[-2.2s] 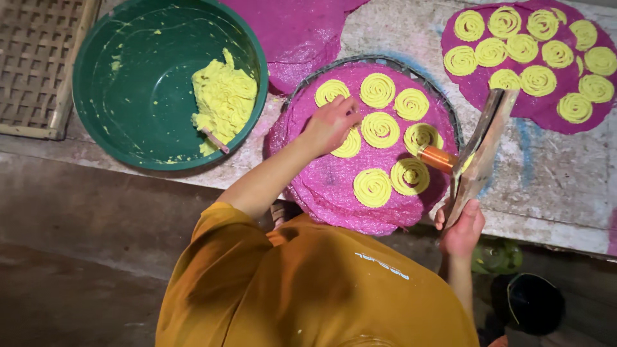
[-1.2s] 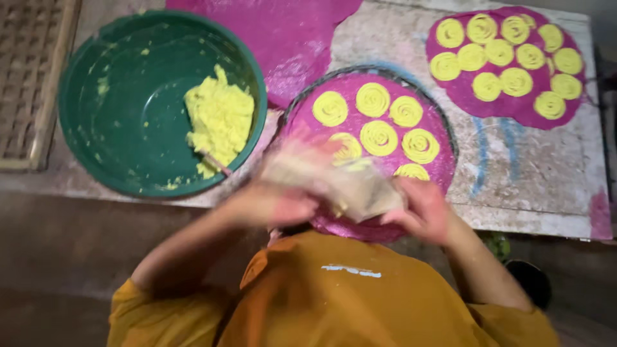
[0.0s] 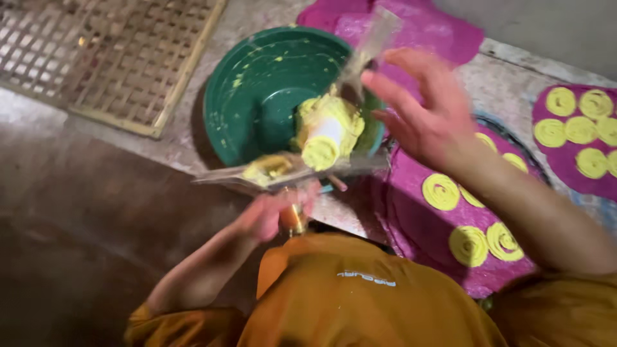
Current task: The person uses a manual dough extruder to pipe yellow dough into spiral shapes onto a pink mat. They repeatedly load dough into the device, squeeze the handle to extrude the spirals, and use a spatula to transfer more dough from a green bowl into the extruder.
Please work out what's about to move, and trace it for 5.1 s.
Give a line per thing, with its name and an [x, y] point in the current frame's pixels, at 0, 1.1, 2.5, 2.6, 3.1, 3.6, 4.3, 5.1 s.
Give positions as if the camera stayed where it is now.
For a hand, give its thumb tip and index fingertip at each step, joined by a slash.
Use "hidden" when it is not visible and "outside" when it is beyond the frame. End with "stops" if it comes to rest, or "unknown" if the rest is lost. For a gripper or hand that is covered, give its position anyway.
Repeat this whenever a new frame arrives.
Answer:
wooden hand-press dough extruder: [307, 166] [274, 158] [299, 140] [309, 135] [297, 131] [290, 126] [277, 91] [249, 50]
wooden-handled spatula: [335, 180] [328, 175] [331, 155] [317, 149] [302, 151] [320, 135] [314, 132] [342, 134]
left hand: [303, 196]/[316, 183] [249, 148]/[260, 128] [265, 136]/[276, 114] [312, 160]/[304, 121] [303, 161]/[286, 112] [289, 139]/[295, 115] [288, 108]/[264, 76] [269, 79]/[257, 65]
right hand: [383, 123]/[384, 90] [344, 170]/[342, 172] [387, 161]/[372, 150] [348, 154]/[347, 149] [343, 154]/[342, 147] [380, 133]/[364, 116] [331, 141]/[314, 108] [360, 145]/[350, 130]

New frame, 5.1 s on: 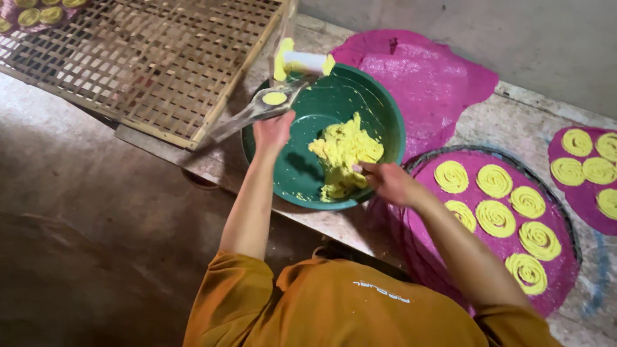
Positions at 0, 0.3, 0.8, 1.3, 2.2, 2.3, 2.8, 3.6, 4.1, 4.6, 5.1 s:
wooden hand-press dough extruder: [280, 89] [404, 166] [467, 262] [485, 239] [467, 250] [471, 250] [456, 242] [458, 226] [472, 231] [449, 240] [502, 255]
wooden-handled spatula: [355, 169] [332, 178] [296, 193] stops
left hand: [294, 114]/[285, 102] [375, 208]/[396, 206] [456, 277]/[457, 255] [460, 270]/[472, 243] [395, 185]/[436, 172] [405, 187]/[443, 172] [397, 183]/[406, 187] [399, 166]/[415, 170] [411, 173]/[428, 175] [384, 173]/[400, 179] [429, 183]/[451, 193]
right hand: [371, 181]/[362, 167] [464, 167]/[466, 116] [516, 301]/[527, 287] [559, 288]/[508, 246] [524, 281]/[481, 293] [520, 275]/[482, 294] [494, 267]/[483, 295] [497, 254]/[485, 261] [515, 259]/[514, 286] [490, 269]/[477, 293] [562, 291]/[530, 311]

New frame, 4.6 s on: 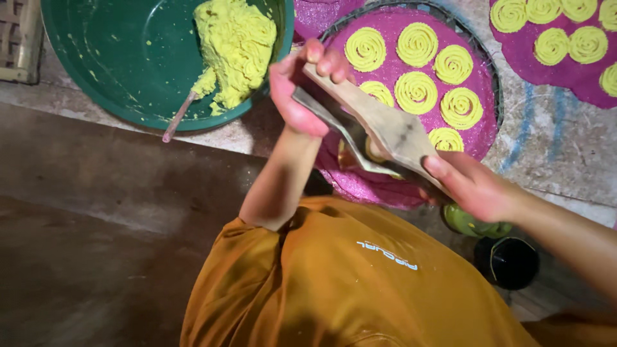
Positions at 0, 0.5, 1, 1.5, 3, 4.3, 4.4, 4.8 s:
wooden hand-press dough extruder: [386, 135] [452, 136] [481, 110] [433, 119] [387, 134] [431, 109] [442, 105] [465, 91]
small loose yellow dough spiral: [347, 154] [347, 154] [380, 160] hidden hidden hidden hidden hidden
left hand: [288, 56]/[310, 61] [364, 54]/[396, 60] [373, 164]/[373, 131] [336, 98]/[342, 32] [289, 56]/[321, 75] [341, 14]/[368, 37] [352, 5]/[376, 30] outside/[403, 19]
right hand: [433, 160]/[421, 183] [512, 170]/[475, 190] [523, 154]/[472, 152] [480, 158]/[438, 168] [432, 157]/[425, 173] [471, 135]/[466, 156] [484, 133]/[477, 153] [505, 125]/[492, 140]

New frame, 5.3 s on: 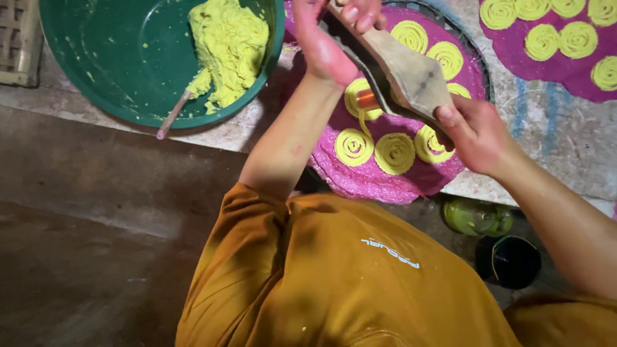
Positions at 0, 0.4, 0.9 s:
wooden hand-press dough extruder: [400, 82] [370, 79] [366, 72]
left hand: outside/[335, 15] [270, 12]/[303, 12] [311, 121]/[305, 96]
right hand: [442, 108]/[439, 124] [412, 103]/[405, 117] [405, 100]/[395, 112]

